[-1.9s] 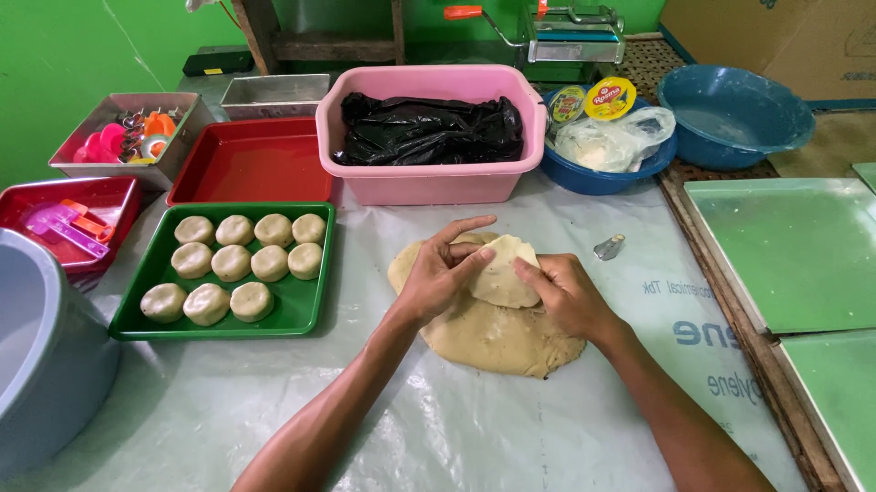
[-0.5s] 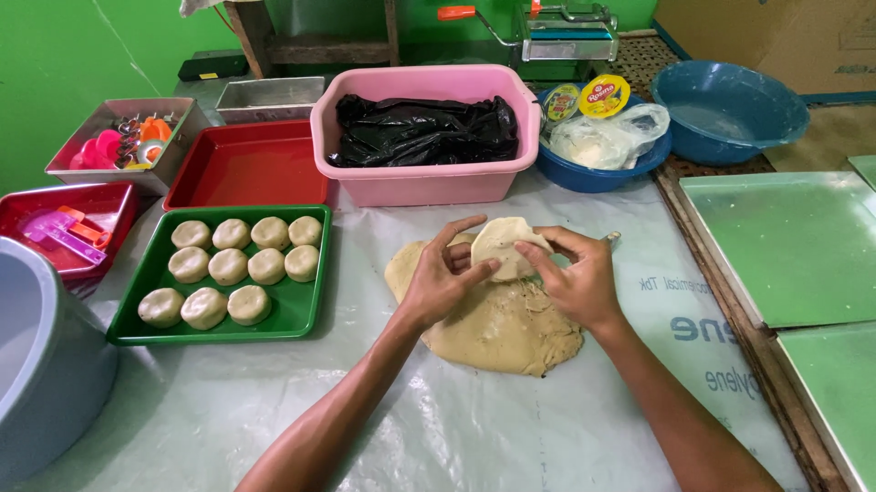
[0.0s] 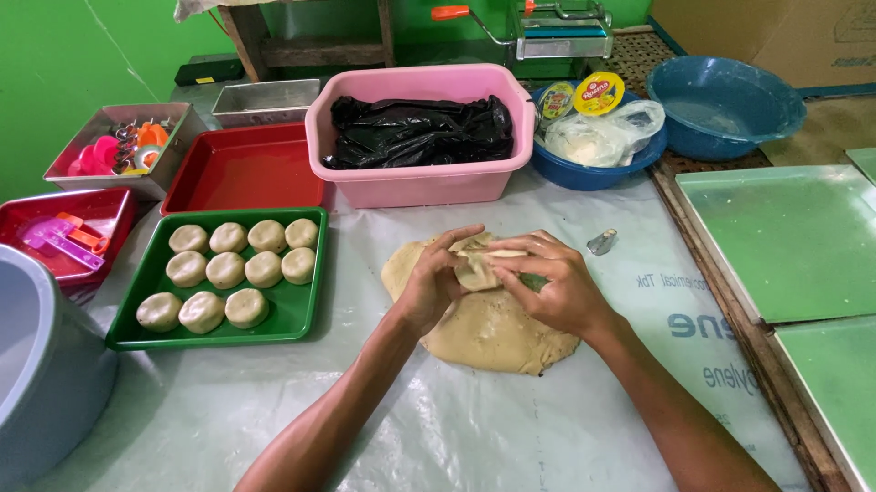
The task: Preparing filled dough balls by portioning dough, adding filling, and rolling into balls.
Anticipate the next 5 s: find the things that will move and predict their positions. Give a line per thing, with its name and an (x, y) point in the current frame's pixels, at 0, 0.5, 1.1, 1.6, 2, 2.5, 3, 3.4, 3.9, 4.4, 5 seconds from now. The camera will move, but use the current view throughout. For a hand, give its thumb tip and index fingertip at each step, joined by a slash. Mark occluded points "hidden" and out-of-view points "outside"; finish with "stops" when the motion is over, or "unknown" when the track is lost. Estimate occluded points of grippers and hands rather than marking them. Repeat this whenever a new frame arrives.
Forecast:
small piece of dough: (482, 262) (492, 255) (498, 239) (509, 240) (502, 250) (495, 253) (545, 250) (560, 259) (536, 252) (682, 119) (702, 103)
left hand: (469, 259)/(477, 226) (482, 259)/(461, 205) (464, 259)/(447, 202) (476, 255)/(458, 207) (481, 251)/(484, 237) (502, 263)/(448, 225) (497, 283)/(482, 227) (475, 281)/(478, 244) (477, 259)/(480, 239) (541, 234)/(547, 221) (522, 255)/(526, 250)
right hand: (499, 269)/(485, 262) (505, 260)/(505, 246) (513, 259)/(514, 220) (513, 255)/(512, 220) (513, 253)/(506, 228) (513, 248)/(522, 237) (537, 239)/(531, 208) (552, 221)/(537, 268) (552, 240)/(522, 225) (709, 97)/(687, 99) (703, 113)/(705, 99)

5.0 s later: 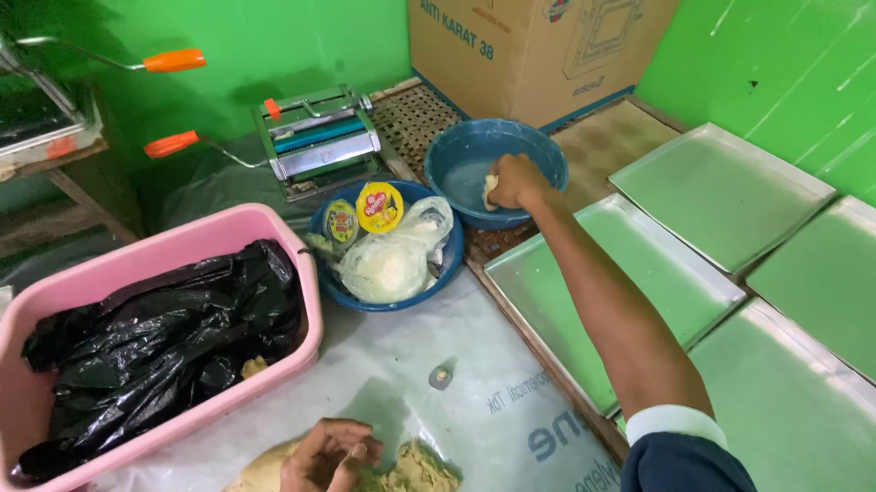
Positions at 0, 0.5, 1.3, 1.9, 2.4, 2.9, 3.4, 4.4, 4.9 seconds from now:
small piece of dough: (493, 190) (518, 158) (358, 443) outside outside outside outside (319, 471) outside
left hand: (359, 450)/(363, 437) (360, 440)/(369, 427) (271, 470)/(277, 452) outside/(269, 475) outside/(262, 477) outside/(265, 479) outside/(263, 478) outside/(263, 483) outside/(264, 485)
right hand: (497, 201)/(495, 184) (524, 147)/(499, 161) (350, 409)/(329, 412) (285, 463)/outside outside/(272, 491) (318, 465)/outside (298, 491)/(305, 478) (337, 447)/(312, 436) (317, 462)/(314, 434)

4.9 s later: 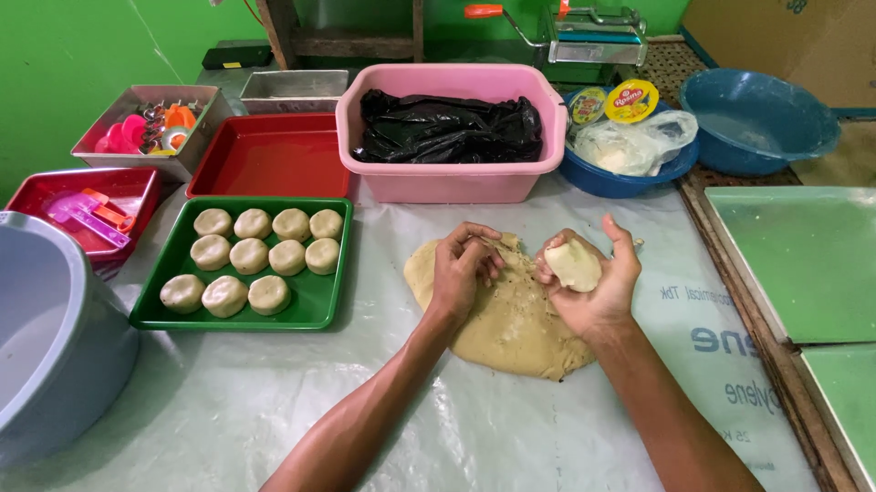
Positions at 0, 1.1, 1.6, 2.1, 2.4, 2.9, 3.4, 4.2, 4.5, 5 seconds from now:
small piece of dough: (572, 265) (554, 252) (500, 269) (501, 270) (548, 249) (545, 270) (564, 270) (486, 250) (477, 263) (481, 256)
left hand: (484, 245)/(496, 235) (473, 235)/(487, 231) (439, 222)/(454, 223) (444, 220)/(459, 224) (452, 222)/(466, 224) (461, 226)/(473, 227) (470, 230)/(479, 225) (505, 241)/(500, 200) (476, 215)/(495, 226) (454, 214)/(485, 203)
right hand: (570, 215)/(556, 208) (572, 229)/(550, 235) (491, 293)/(497, 267) (487, 287)/(496, 266) (552, 238)/(533, 219) (546, 232)/(538, 225) (575, 209)/(567, 266) (487, 266)/(532, 190) (522, 250)/(532, 203) (495, 275)/(502, 226)

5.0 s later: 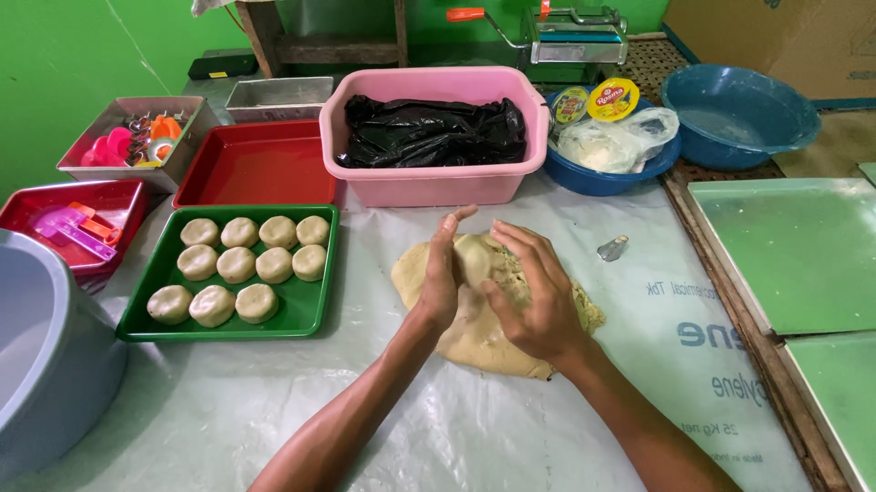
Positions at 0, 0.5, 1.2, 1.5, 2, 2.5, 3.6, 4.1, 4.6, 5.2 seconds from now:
small piece of dough: (472, 261) (550, 278) (492, 260) (468, 273) (469, 259) (456, 263) (550, 272) (476, 280) (459, 261) (465, 270)
left hand: (444, 220)/(476, 208) (457, 216)/(489, 215) (458, 223)/(479, 208) (467, 231)/(487, 207) (504, 256)/(494, 215) (438, 212)/(468, 227) (455, 223)/(488, 214) (457, 229)/(489, 211) (478, 238)/(479, 211) (458, 222)/(481, 212)
right hand: (485, 280)/(491, 231) (521, 250)/(516, 253) (515, 263)/(491, 239) (464, 288)/(468, 254) (471, 283)/(514, 216) (487, 277)/(505, 220) (547, 234)/(534, 270) (469, 294)/(463, 256) (501, 265)/(511, 219) (472, 292)/(479, 250)

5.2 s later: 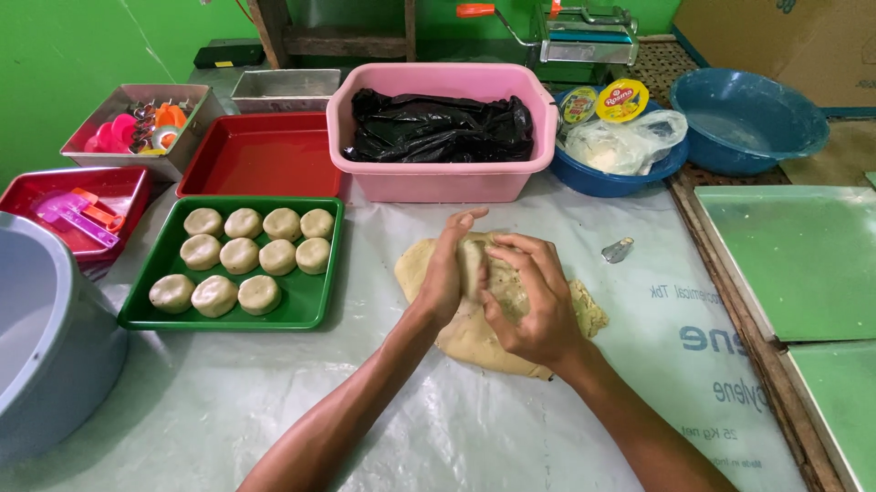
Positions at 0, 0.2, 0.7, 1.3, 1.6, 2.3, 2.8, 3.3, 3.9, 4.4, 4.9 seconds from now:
small piece of dough: (469, 267) (502, 263) (569, 270) (485, 265) (482, 255) (481, 255) (514, 279) (496, 290) (489, 285) (519, 292) (469, 300)
left hand: (465, 218)/(487, 208) (473, 229)/(505, 212) (455, 210)/(502, 219) (455, 216)/(490, 208) (497, 241)/(506, 212) (499, 233)/(510, 222) (450, 224)/(532, 247) (446, 209)/(490, 188) (466, 274)/(457, 197) (527, 294)/(490, 211) (467, 255)/(426, 184)
right hand: (477, 289)/(485, 247) (480, 273)/(491, 240) (535, 234)/(550, 283) (503, 269)/(488, 231) (476, 279)/(492, 239) (497, 285)/(506, 224) (495, 273)/(495, 245) (493, 271)/(488, 291) (495, 232)/(484, 190) (536, 247)/(529, 184) (504, 260)/(465, 220)

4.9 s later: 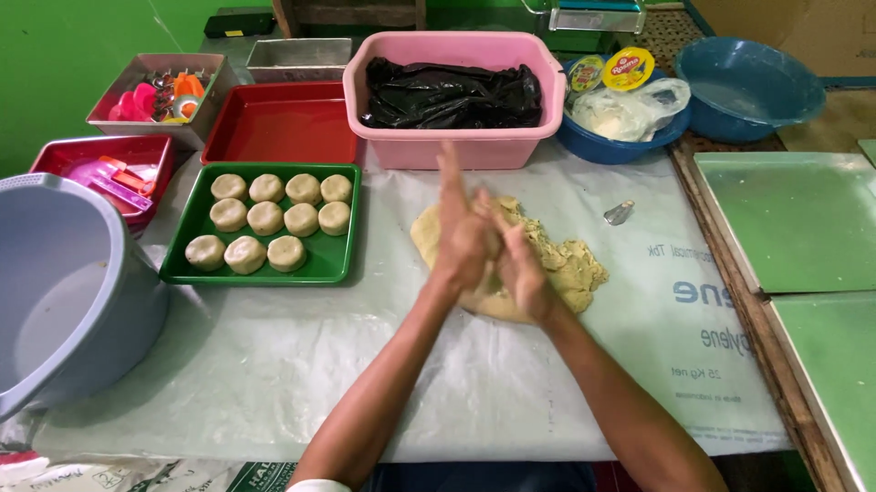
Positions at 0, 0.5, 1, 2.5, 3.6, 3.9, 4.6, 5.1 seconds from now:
small piece of dough: (489, 260) (482, 246) (525, 255) (485, 254) (535, 264) (521, 254) (556, 263) (509, 258)
left hand: (488, 214)/(448, 141) (468, 194)/(434, 141) (528, 271)/(508, 169) (470, 213)/(443, 147) (536, 266)/(529, 169) (522, 256)/(488, 156) (583, 306)/(552, 181) (524, 246)/(488, 148)
right hand: (526, 218)/(486, 181) (503, 243)/(478, 230) (536, 218)/(510, 189) (520, 248)/(485, 203) (562, 209)/(512, 177) (600, 209)/(525, 164) (635, 202)/(580, 152) (566, 219)/(504, 188)

